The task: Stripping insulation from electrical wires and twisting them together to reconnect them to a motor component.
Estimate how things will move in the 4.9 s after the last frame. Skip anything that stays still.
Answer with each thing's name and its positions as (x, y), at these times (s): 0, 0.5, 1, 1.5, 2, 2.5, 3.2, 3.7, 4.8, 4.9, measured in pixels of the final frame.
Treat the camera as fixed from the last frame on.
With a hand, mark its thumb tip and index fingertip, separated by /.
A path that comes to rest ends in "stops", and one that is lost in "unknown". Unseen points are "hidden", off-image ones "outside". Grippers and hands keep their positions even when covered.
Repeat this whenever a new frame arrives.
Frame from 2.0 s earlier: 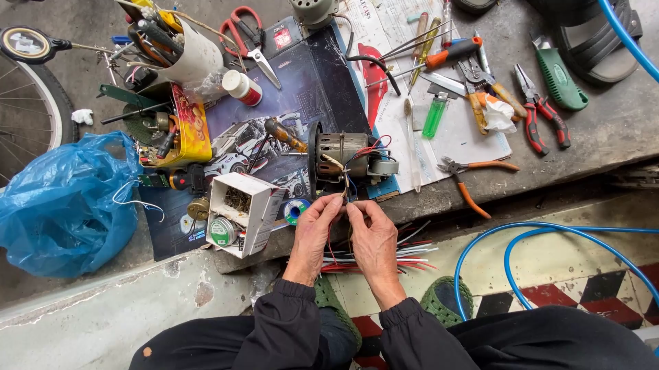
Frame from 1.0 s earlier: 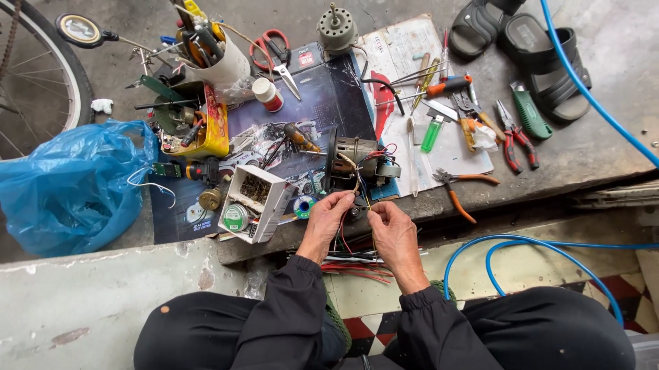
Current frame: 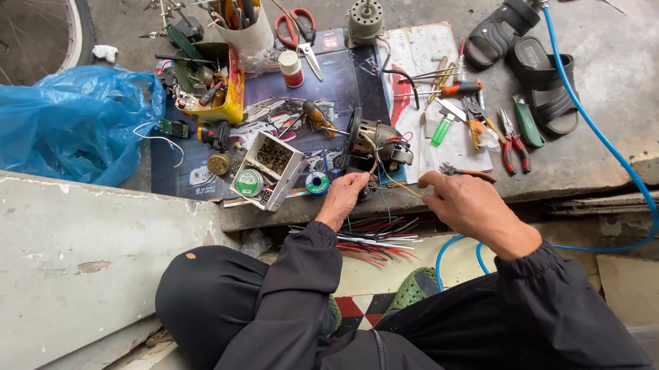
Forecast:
yellow motor wire: (399, 184) (408, 177) (412, 175) (416, 174) (414, 174) (414, 187) (402, 218) (419, 211) stops
left hand: (371, 176)/(372, 180) (371, 177)/(372, 184) (369, 175)/(372, 182) (368, 175)/(371, 179) (373, 184)/(373, 178) (376, 196)/(372, 183) (364, 192)/(364, 182) (360, 191)/(362, 183) stops
right hand: (429, 198)/(426, 186) (438, 199)/(437, 189) (441, 202)/(439, 192) (444, 200)/(440, 190) (444, 201)/(439, 193) (436, 210)/(434, 212) (420, 240)/(413, 230) (426, 231)/(423, 230) (429, 222)/(424, 222) (427, 222)/(423, 220)

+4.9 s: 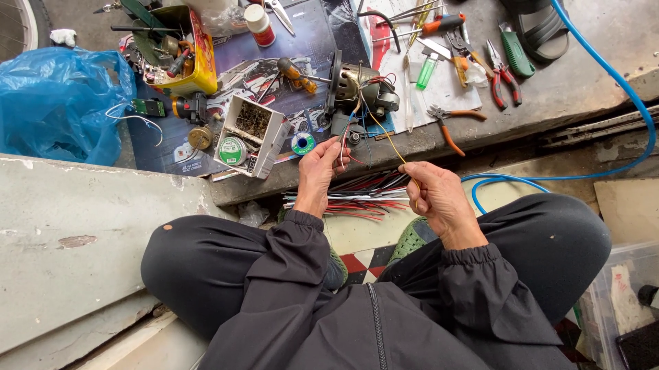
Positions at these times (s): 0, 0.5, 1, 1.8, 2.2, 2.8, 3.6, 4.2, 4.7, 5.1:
bunch of colored motor wires: (345, 139) (346, 135) (349, 137) (354, 139) (355, 143) (355, 148) (357, 147) (359, 141) (357, 139) (366, 132)
left hand: (337, 145)/(338, 139) (336, 145)/(338, 140) (339, 144)/(341, 140) (347, 146)/(345, 143) (349, 148)/(347, 145) (356, 153)/(351, 146) (358, 155)/(356, 146) (352, 159)/(350, 150) (351, 158)/(336, 143) (361, 147)/(365, 136)
right hand: (408, 164)/(404, 165) (407, 167)/(402, 168) (414, 138)/(406, 125) (385, 157)/(384, 147) (395, 151)/(387, 138) (357, 160)/(363, 146) (359, 155)/(361, 149) (373, 145)/(371, 138) (366, 147)/(364, 142) (367, 146)/(366, 142)

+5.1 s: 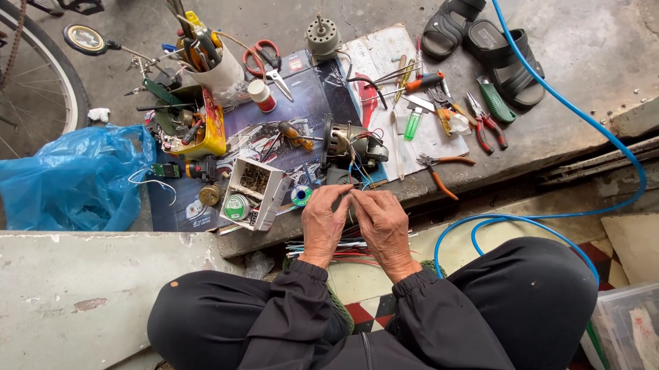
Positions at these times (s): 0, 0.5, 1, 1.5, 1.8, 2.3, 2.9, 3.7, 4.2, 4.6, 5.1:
bunch of colored motor wires: (353, 183) (350, 179) (349, 180) (360, 169) (353, 172) stops
left hand: (351, 196)/(354, 186) (338, 185)/(336, 177) (340, 180)/(339, 174) (355, 167)/(353, 165) (339, 164)/(340, 162) (330, 164)/(331, 160) (331, 164)/(333, 161) (359, 169)/(357, 161) (357, 169)/(358, 164) (358, 171)/(358, 168) (355, 179)/(356, 177)
right hand: (354, 197)/(352, 194) (364, 193)/(365, 181) (367, 196)/(361, 186) (381, 162)/(375, 152) (382, 159)/(389, 152) (388, 157)/(385, 151) (391, 160)/(394, 155) (364, 169)/(364, 164) (361, 170)/(363, 165) (361, 174)/(365, 163) (360, 174)/(360, 173)

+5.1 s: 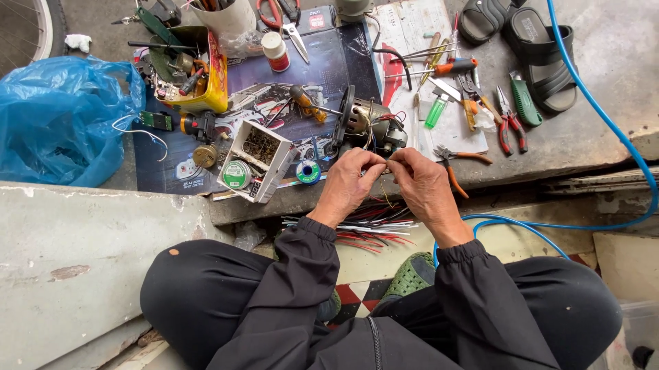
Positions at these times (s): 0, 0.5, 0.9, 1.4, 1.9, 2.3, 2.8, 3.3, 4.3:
bunch of colored motor wires: (383, 164) (387, 168) (386, 169) (385, 169) (384, 169) (377, 171) (384, 176) (382, 177) (377, 178)
left hand: (382, 167)/(383, 166) (385, 169)/(383, 170) (385, 171)/(379, 172) (386, 170)/(379, 172) (384, 173)/(377, 173) (345, 154)/(356, 142) (378, 190)/(377, 187) (372, 180)/(378, 184) (371, 170)/(379, 175)
right hand: (389, 164)/(390, 162) (402, 168)/(403, 155) (391, 170)/(391, 167) (393, 169)/(393, 172) (392, 170)/(393, 171) (399, 178)/(396, 183) (404, 176)/(399, 185) (402, 173)/(397, 180) (379, 191)/(382, 190)

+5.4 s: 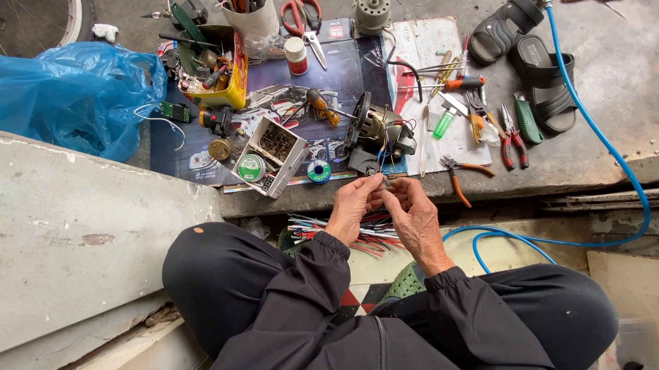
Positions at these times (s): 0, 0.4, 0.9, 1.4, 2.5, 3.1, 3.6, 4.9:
left hand: (381, 176)/(381, 180) (377, 174)/(379, 179) (369, 175)/(367, 176) (373, 180)/(371, 175) (382, 176)/(382, 178) (376, 177)/(375, 179) (369, 182)/(373, 179) (370, 180)/(367, 184)
right hand: (383, 193)/(392, 187) (386, 192)/(389, 191) (391, 194)/(396, 196) (384, 187)/(384, 186) (387, 183)/(386, 185) (384, 185)/(386, 184) (385, 190)/(387, 187) (391, 168)/(394, 165)

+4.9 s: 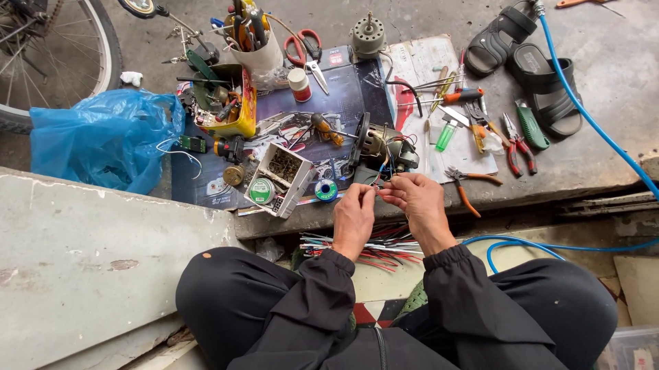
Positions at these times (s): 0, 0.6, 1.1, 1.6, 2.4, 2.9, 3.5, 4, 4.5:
bunch of colored motor wires: (379, 184) (390, 186) (394, 189) (386, 184) (392, 182) (395, 183) (391, 178) (375, 166) (357, 163)
left hand: (373, 192)/(371, 197) (380, 191)/(379, 185) (386, 189)/(386, 190) (386, 196)/(383, 191) (389, 180)/(392, 181) (391, 171)/(389, 175) (389, 172)/(384, 172) (381, 175)/(377, 174) (357, 173)/(355, 170)
right hand: (394, 179)/(397, 176) (395, 201)/(399, 200) (401, 185)/(399, 186) (389, 180)/(387, 180) (394, 194)/(395, 195) (398, 193)/(399, 194) (397, 173)/(405, 170) (378, 163)/(373, 155) (362, 160)/(354, 156)

